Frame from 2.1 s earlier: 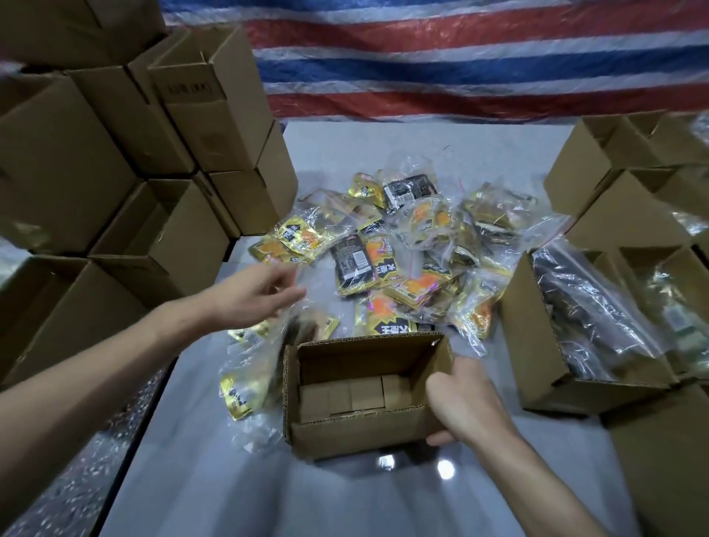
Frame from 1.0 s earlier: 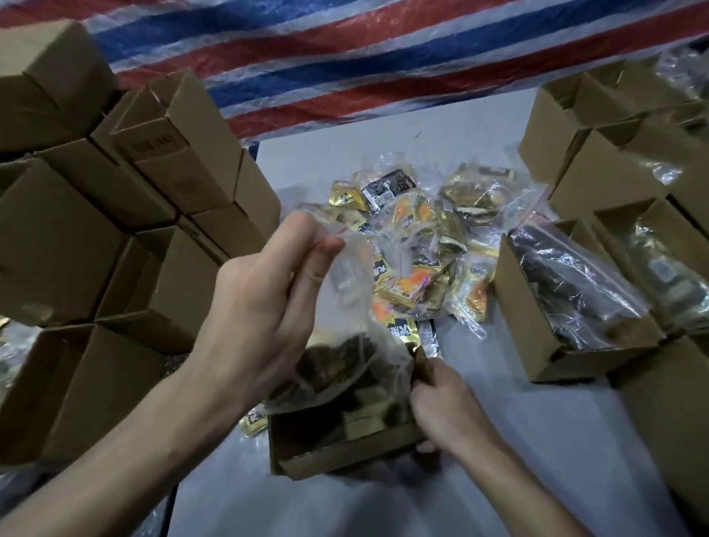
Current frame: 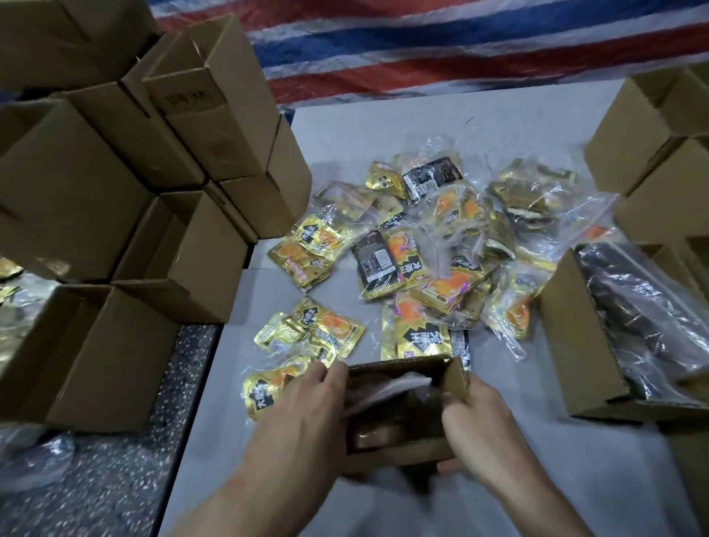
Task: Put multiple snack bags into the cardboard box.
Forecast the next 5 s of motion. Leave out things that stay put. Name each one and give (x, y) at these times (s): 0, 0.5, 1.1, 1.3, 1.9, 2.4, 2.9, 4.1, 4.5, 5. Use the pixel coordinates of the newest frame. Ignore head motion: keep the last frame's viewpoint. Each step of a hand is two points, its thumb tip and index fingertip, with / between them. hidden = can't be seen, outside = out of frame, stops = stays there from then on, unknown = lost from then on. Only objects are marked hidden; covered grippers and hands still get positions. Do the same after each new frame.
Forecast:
small open cardboard box: (388, 419) (374, 419) (376, 419) (381, 421) (398, 413) (400, 412) (395, 414) (378, 432) (386, 441) (373, 414)
clear bag of snack packets: (385, 412) (425, 402) (394, 411) (375, 422) (375, 422) (375, 422) (375, 422) (375, 422) hidden hidden
clear bag of yellow snack packets: (269, 393) (269, 393) (269, 393) (269, 393) (274, 398) (273, 425) (251, 412) (307, 413) (381, 445) (395, 430)
left hand: (352, 402)/(353, 386) (392, 415)/(412, 388) (405, 428)/(389, 415) (267, 385)/(257, 416) (271, 442)/(273, 439) (267, 404)/(249, 382) (249, 365)/(236, 384) (386, 387)/(394, 369) (449, 398)/(432, 384) (378, 476)/(407, 445)
right hand: (441, 400)/(427, 378) (443, 396)/(423, 381) (413, 380)/(419, 387) (424, 385)/(423, 395) (440, 392)/(440, 403) (439, 392)/(437, 402) (433, 392)/(433, 403) (402, 422)/(422, 391) (417, 445)/(419, 412) (423, 445)/(419, 418)

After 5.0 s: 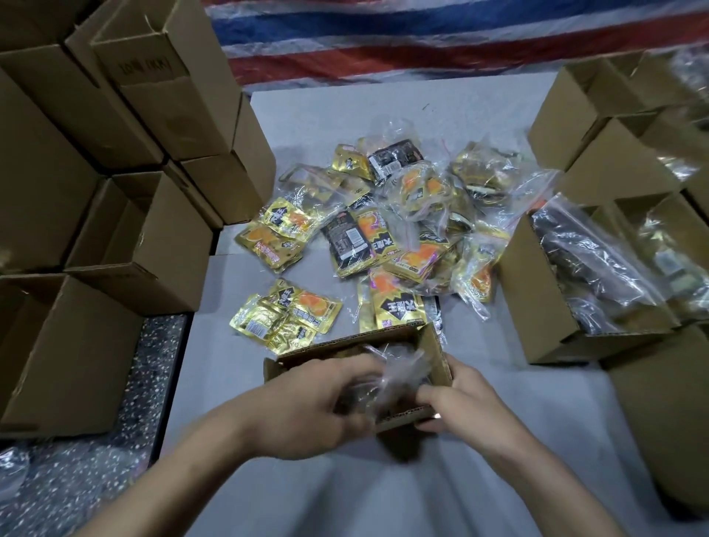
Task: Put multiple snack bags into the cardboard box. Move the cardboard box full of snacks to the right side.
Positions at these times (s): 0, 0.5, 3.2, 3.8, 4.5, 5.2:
small open cardboard box: (360, 376) (360, 391) (648, 426) stops
clear bag of yellow snack packets: (388, 379) (362, 377) (676, 423) stops
small open cardboard box: (61, 354) (61, 354) (61, 354) (27, 352) (111, 439) (385, 462)
left hand: (375, 423)/(398, 393) (407, 413)/(400, 402) (344, 371)/(347, 376) (70, 408)/(73, 410) (134, 533)/(166, 518) outside
right hand: (410, 397)/(404, 375) (438, 414)/(408, 392) (446, 374)/(425, 430) (252, 305)/(228, 317) (310, 333)/(283, 344) (423, 439)/(490, 400)

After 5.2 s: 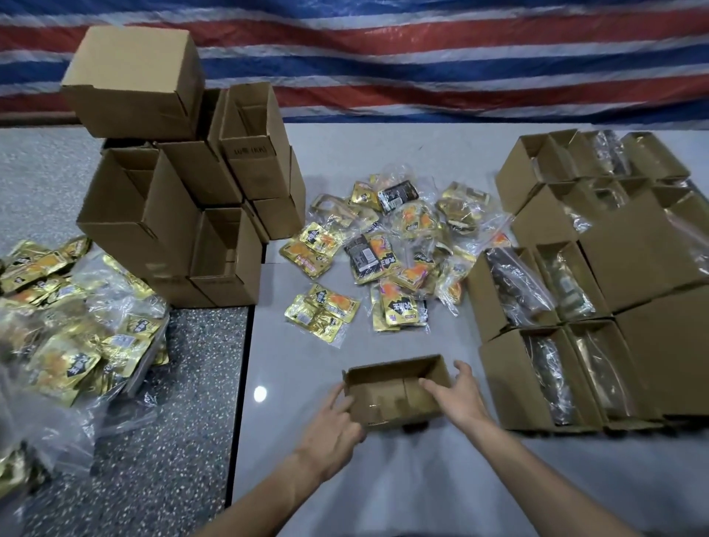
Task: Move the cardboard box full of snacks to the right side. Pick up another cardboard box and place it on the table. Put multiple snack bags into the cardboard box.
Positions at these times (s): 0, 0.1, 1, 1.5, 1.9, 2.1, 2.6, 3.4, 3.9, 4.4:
small open cardboard box: (397, 392) (397, 397) (387, 392) (381, 393) (376, 401) (376, 402) (371, 409) (375, 408) (373, 423) (361, 410)
clear bag of gold snack packets: (322, 313) (322, 313) (322, 313) (322, 313) (313, 361) (310, 358) (310, 360) (316, 382) (372, 417) (374, 401)
left hand: (344, 438)/(349, 451) (333, 441)/(343, 447) (315, 371)/(321, 366) (323, 381)/(326, 347) (318, 386)/(318, 383) (309, 383)/(309, 381) (286, 345)/(283, 352) (354, 354)/(337, 338) (402, 391)/(401, 378) (390, 395)/(379, 370)
right hand: (417, 380)/(453, 363) (431, 390)/(456, 370) (435, 381)/(430, 378) (429, 379)/(422, 377) (424, 378)/(419, 369) (423, 379)/(422, 370) (417, 379)/(416, 369) (418, 378)/(417, 368) (414, 410)/(413, 367) (411, 396)/(404, 369)

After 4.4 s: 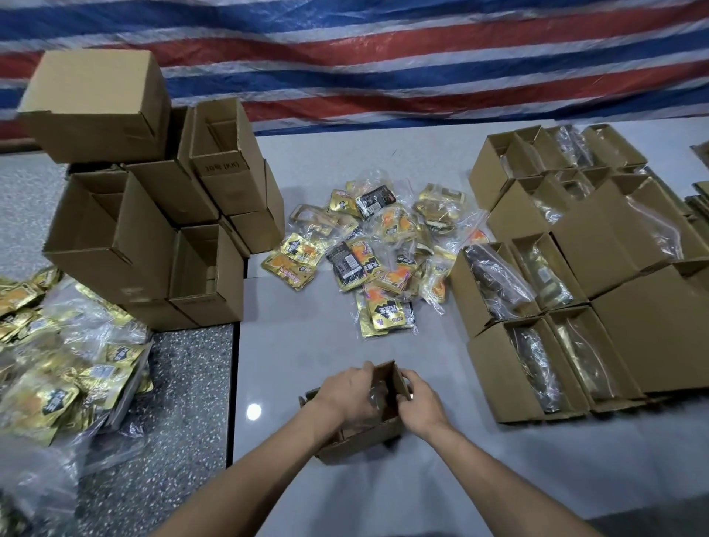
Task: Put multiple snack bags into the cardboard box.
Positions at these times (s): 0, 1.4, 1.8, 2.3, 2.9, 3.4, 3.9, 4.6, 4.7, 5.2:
small open cardboard box: (354, 419) (352, 404) (358, 417) (365, 393) (402, 370) (410, 346) (408, 337) (398, 364) (394, 368) (386, 386)
clear bag of gold snack packets: (368, 407) (357, 404) (367, 415) (365, 401) (384, 383) stops
clear zip bag of orange snack packets: (393, 223) (393, 223) (393, 223) (393, 223) (393, 223) (393, 223) (397, 226) (399, 248) (396, 254) (401, 275)
left hand: (382, 400)/(369, 376) (365, 419)/(354, 419) (352, 419)/(362, 420) (356, 394)/(351, 398) (396, 326)/(391, 333) (414, 275)/(408, 270) (397, 249)/(396, 220) (405, 216)/(397, 209) (405, 220)/(398, 217) (395, 240)/(401, 238)
right hand: (403, 399)/(394, 372) (398, 401)/(392, 387) (406, 404)/(393, 393) (411, 393)/(405, 386) (442, 372)/(434, 365) (452, 346)/(442, 338) (454, 343)/(451, 336) (446, 363)/(436, 354) (443, 370)/(432, 359) (429, 393)/(424, 385)

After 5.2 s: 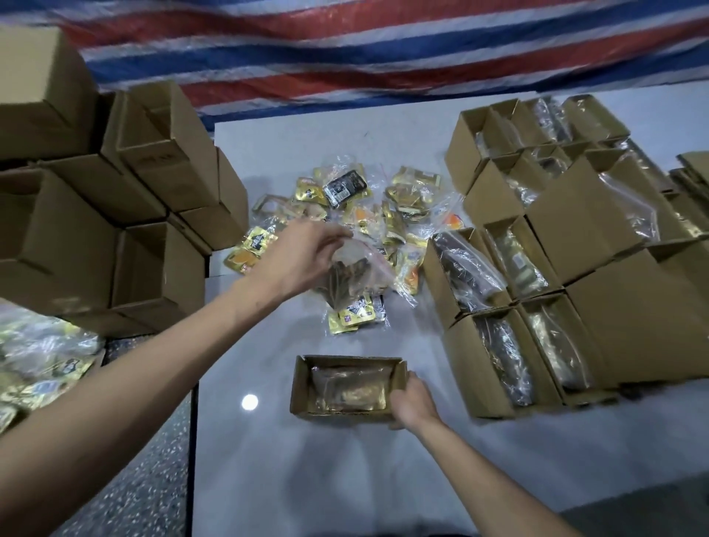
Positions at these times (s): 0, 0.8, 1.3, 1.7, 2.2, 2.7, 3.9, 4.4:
small open cardboard box: (349, 389) (337, 409) (338, 411) (340, 405) (340, 403) (337, 403) (354, 410) (413, 400)
clear zip bag of orange snack packets: (357, 271) (351, 387) (347, 403) (351, 402) (354, 400) (347, 393) (349, 410) (349, 410)
left hand: (341, 235)/(350, 232) (357, 327)/(352, 345) (356, 355)/(348, 375) (344, 368)/(339, 387) (338, 373)/(331, 395) (323, 368)/(328, 397) (310, 422)/(314, 395) (381, 367)/(369, 377)
right hand: (394, 394)/(390, 385) (386, 400)/(377, 390) (370, 397)/(377, 393) (366, 402)/(379, 395) (389, 413)/(395, 352) (371, 390)/(370, 399) (397, 430)/(383, 405) (453, 443)/(455, 422)

